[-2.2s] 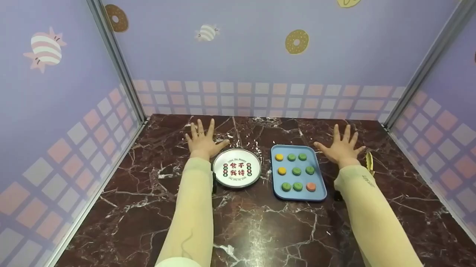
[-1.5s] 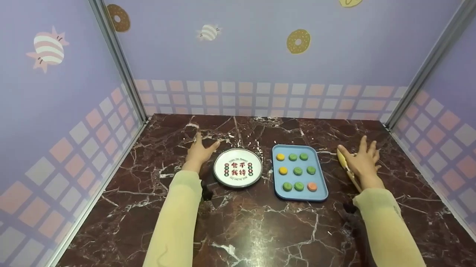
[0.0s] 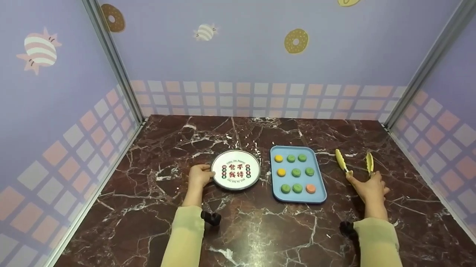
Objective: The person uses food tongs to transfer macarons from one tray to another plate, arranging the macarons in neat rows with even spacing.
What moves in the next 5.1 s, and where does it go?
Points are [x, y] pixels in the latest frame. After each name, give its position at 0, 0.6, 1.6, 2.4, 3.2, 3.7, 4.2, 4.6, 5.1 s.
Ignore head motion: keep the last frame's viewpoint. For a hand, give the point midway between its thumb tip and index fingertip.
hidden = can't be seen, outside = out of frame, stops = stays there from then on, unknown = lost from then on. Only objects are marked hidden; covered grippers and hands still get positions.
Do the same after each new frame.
yellow food tongs: [359, 172] [358, 171] [359, 170] [355, 163] [336, 163] [321, 161] [308, 160] [304, 159] [302, 157]
right hand: [359, 171] [358, 175] [358, 177] [354, 168] [338, 164] [323, 162] [309, 161] [305, 159] [302, 158]

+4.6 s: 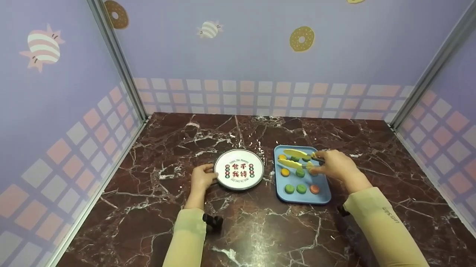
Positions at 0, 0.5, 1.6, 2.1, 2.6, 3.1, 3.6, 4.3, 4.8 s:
yellow food tongs: [311, 161] [308, 159] [308, 158] [302, 154] [285, 154] [267, 156] [256, 158] [252, 160] [252, 160]
yellow macaron: [282, 157] [282, 157] [282, 156] [274, 153] [258, 153] [241, 156] [230, 159] [227, 162] [227, 161]
right hand: [309, 160] [307, 158] [307, 156] [300, 153] [282, 153] [265, 154] [253, 158] [249, 160] [248, 160]

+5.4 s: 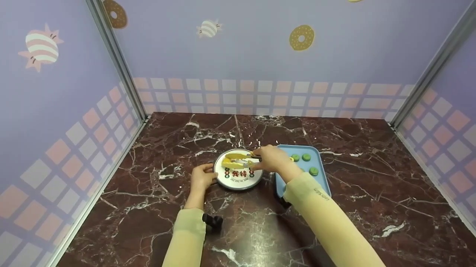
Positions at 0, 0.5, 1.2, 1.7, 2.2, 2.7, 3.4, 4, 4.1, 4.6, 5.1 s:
yellow food tongs: [251, 159] [252, 159] [254, 159] [263, 155] [282, 151] [302, 153] [322, 156] stops
right hand: [249, 160] [250, 161] [252, 157] [262, 153] [280, 150] [302, 151] [320, 155] stops

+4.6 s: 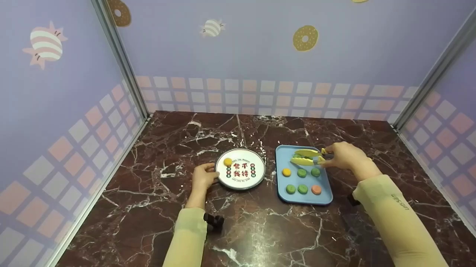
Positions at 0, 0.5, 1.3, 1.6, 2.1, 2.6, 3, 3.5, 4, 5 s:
yellow food tongs: [321, 156] [321, 156] [319, 155] [313, 153] [299, 152] [281, 154] [271, 155] [265, 156] stops
green macaron: [297, 156] [297, 156] [293, 154] [288, 153] [273, 151] [255, 154] [246, 156] [240, 158] stops
right hand: [319, 156] [319, 156] [315, 154] [310, 152] [297, 150] [278, 152] [268, 155] [261, 157] stops

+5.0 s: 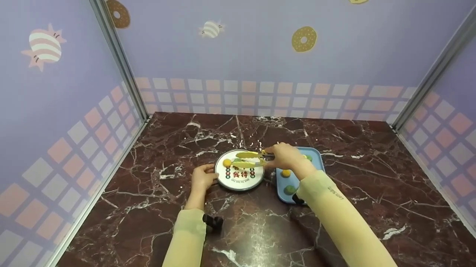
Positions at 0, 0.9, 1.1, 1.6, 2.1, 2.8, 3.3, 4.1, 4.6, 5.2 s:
yellow food tongs: [264, 158] [274, 155] [278, 154] [298, 155] [319, 159] [336, 161] [335, 161] stops
right hand: [261, 159] [271, 154] [275, 153] [296, 154] [316, 157] [334, 160] [333, 160] stops

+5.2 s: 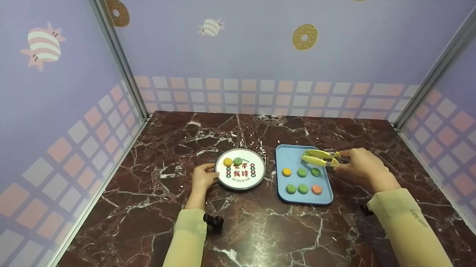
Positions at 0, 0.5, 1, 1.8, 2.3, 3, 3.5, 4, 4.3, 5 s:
yellow food tongs: [334, 158] [323, 156] [299, 154] [276, 157] [274, 158] [274, 158] [276, 158] [287, 157] [300, 159] [324, 168]
green macaron: [306, 155] [294, 153] [272, 152] [250, 158] stops
right hand: [332, 158] [319, 155] [298, 152] [274, 156] [272, 157] [272, 158] [275, 156] [286, 156] [299, 158] [323, 167]

